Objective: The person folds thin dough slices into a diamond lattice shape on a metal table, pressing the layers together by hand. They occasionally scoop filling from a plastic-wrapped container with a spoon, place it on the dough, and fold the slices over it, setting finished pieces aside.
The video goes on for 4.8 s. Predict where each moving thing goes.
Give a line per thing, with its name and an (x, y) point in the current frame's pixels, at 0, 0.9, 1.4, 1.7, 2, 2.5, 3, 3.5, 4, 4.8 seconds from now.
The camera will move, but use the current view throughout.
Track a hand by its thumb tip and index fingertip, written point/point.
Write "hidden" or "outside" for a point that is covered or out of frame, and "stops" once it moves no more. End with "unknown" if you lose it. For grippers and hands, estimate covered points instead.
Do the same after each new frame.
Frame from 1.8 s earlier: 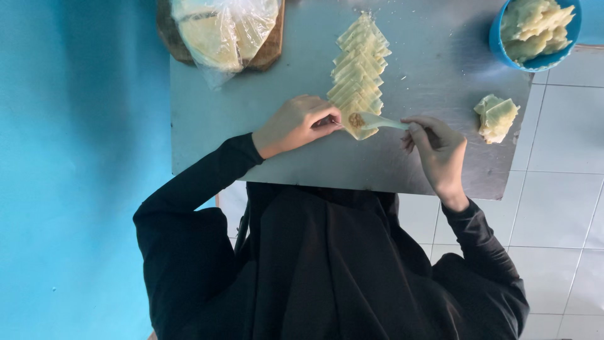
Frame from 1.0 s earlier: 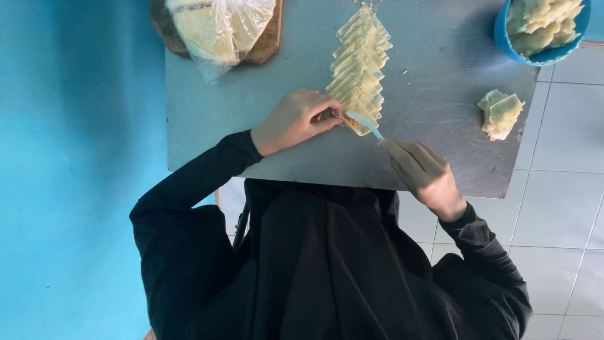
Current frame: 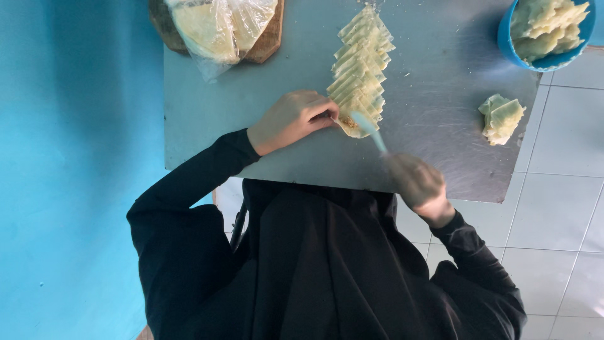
pale green plastic spoon: (372, 132) (377, 124) outside outside outside hidden hidden hidden hidden hidden
left hand: (333, 124)/(331, 116) (340, 129)/(340, 116) (341, 129)/(344, 113) (343, 130)/(346, 113) (343, 130)/(348, 113) (340, 132)/(345, 120) (337, 135)/(343, 124) (328, 132)/(342, 124) (329, 134)/(341, 125) (334, 141)/(344, 125)
right hand: (391, 163)/(385, 153) (418, 127)/(408, 121) outside outside (396, 33)/(394, 13) (385, 142)/(379, 130) (385, 140)/(372, 123) (359, 133)/(363, 117) (373, 143)/(357, 124) (375, 146)/(358, 136)

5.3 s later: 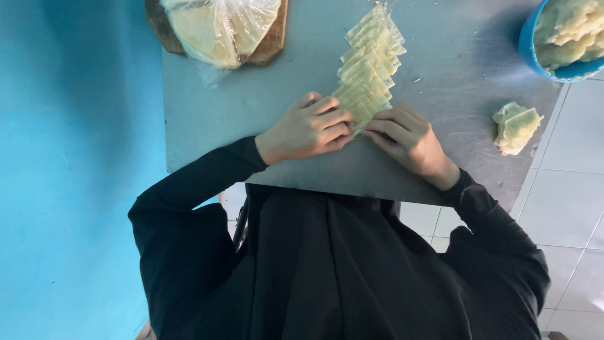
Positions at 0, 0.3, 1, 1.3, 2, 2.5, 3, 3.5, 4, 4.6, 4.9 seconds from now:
left hand: (347, 139)/(343, 132) (346, 133)/(348, 122) (344, 130)/(350, 117) (336, 131)/(346, 121) (342, 134)/(345, 123) (347, 128)/(338, 119) (346, 124)/(339, 117) (343, 128)/(339, 118) (342, 126)/(339, 115) (347, 123)/(337, 112) (346, 119)/(337, 106)
right hand: (369, 135)/(371, 126) (366, 133)/(372, 120) (370, 134)/(372, 125) (377, 136)/(368, 123) (368, 138)/(367, 126) (374, 131)/(368, 120) (368, 126)/(369, 117) (369, 134)/(367, 122) (378, 131)/(357, 117) (365, 123)/(362, 111) (368, 120)/(363, 111)

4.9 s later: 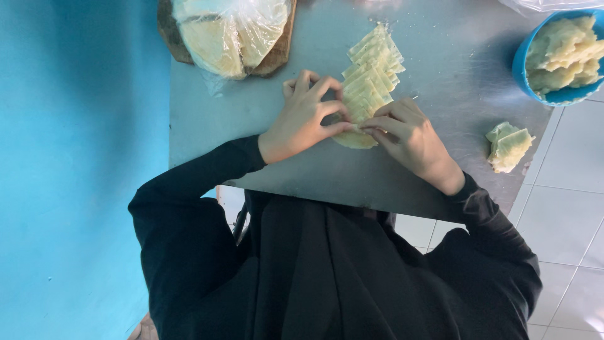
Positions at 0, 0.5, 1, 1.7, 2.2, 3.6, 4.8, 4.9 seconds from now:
thin yellow dough wrapper: (358, 128) (357, 125) (357, 120) (360, 115) (374, 100) outside hidden hidden
left hand: (349, 131)/(340, 118) (352, 126)/(347, 116) (352, 125)/(347, 114) (349, 120)/(351, 105) (334, 140)/(330, 122) (328, 141)/(339, 133) (336, 140)/(345, 132) (337, 140)/(345, 133)
right hand: (370, 134)/(365, 125) (365, 134)/(363, 122) (369, 129)/(366, 121) (370, 124)/(361, 113) (370, 115)/(372, 93) outside outside outside

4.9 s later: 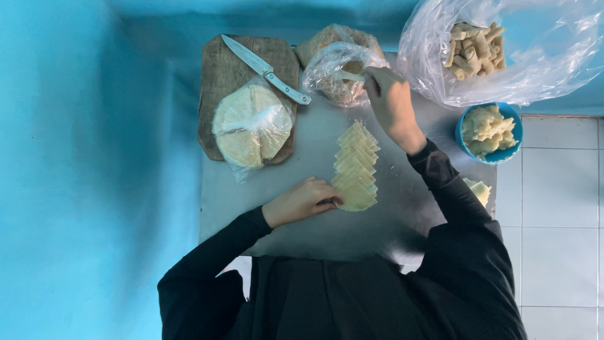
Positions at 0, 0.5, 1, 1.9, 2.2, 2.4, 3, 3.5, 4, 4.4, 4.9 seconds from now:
pale green plastic spoon: (352, 76) (353, 78) (369, 73) (370, 134) (373, 188) (371, 190) (369, 193) (369, 192) (373, 192) (387, 130) hidden
left hand: (335, 209)/(341, 203) (334, 209)/(340, 201) (329, 203)/(337, 201) (327, 198)/(337, 195) (336, 199)/(335, 194) (338, 198)/(339, 191) (338, 198)/(337, 193) (338, 198)/(337, 192) (338, 202)/(338, 196) (341, 205)/(346, 196) (341, 205)/(342, 197)
right hand: (366, 77)/(365, 71) (364, 85)/(363, 74) (394, 74)/(390, 69) (407, 137)/(402, 133) (405, 186)/(401, 184) (402, 193)/(399, 189) (397, 204)/(394, 197) (396, 203)/(393, 197) (402, 201)/(398, 194) (419, 143)/(412, 139) (381, 105)/(388, 106)

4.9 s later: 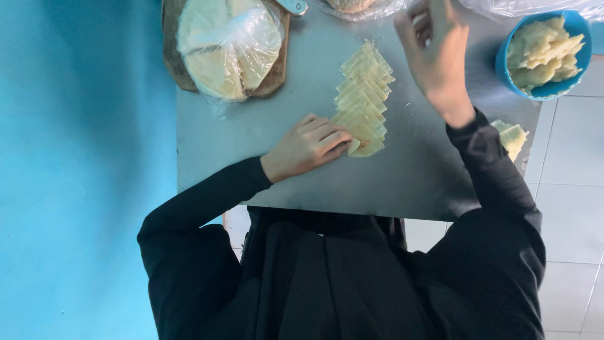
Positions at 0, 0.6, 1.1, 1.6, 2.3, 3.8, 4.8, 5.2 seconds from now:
left hand: (344, 149)/(345, 140) (343, 154)/(353, 144) (346, 155)/(350, 143) (343, 162)/(345, 149) (341, 164)/(348, 150) (348, 162)/(344, 149) (344, 153)/(354, 142) (342, 154)/(346, 147)
right hand: (403, 19)/(413, 20) (389, 155)/(382, 144) (384, 154)/(375, 140) (375, 155)/(367, 146) (378, 162)/(366, 148) (366, 157)/(368, 148) (370, 151)/(371, 143) (374, 149)/(368, 139)

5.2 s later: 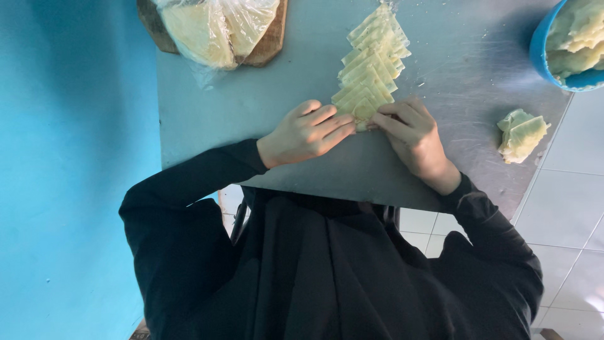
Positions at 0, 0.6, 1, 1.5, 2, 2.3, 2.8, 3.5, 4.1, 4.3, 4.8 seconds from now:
thin yellow dough wrapper: (363, 123) (362, 121) (361, 117) (361, 116) (358, 118) (362, 117) (358, 114) (362, 107) (360, 104) (361, 101) (361, 92)
left hand: (343, 131)/(349, 124) (351, 130)/(353, 119) (346, 125)/(349, 117) (346, 125)/(352, 114) (345, 127)/(348, 115) (350, 125)/(346, 114) (351, 119)/(343, 109) (352, 117)/(352, 103) (355, 112)/(350, 98) (351, 111)/(349, 100) (346, 109)/(349, 90)
right hand: (379, 127)/(374, 117) (387, 130)/(373, 115) (377, 122)/(374, 113) (383, 126)/(372, 112) (366, 130)/(366, 114) (371, 125)/(367, 110) (375, 127)/(367, 109) (369, 116)/(367, 107) (370, 115)/(365, 102) (369, 110)/(364, 99) (369, 111)/(365, 88)

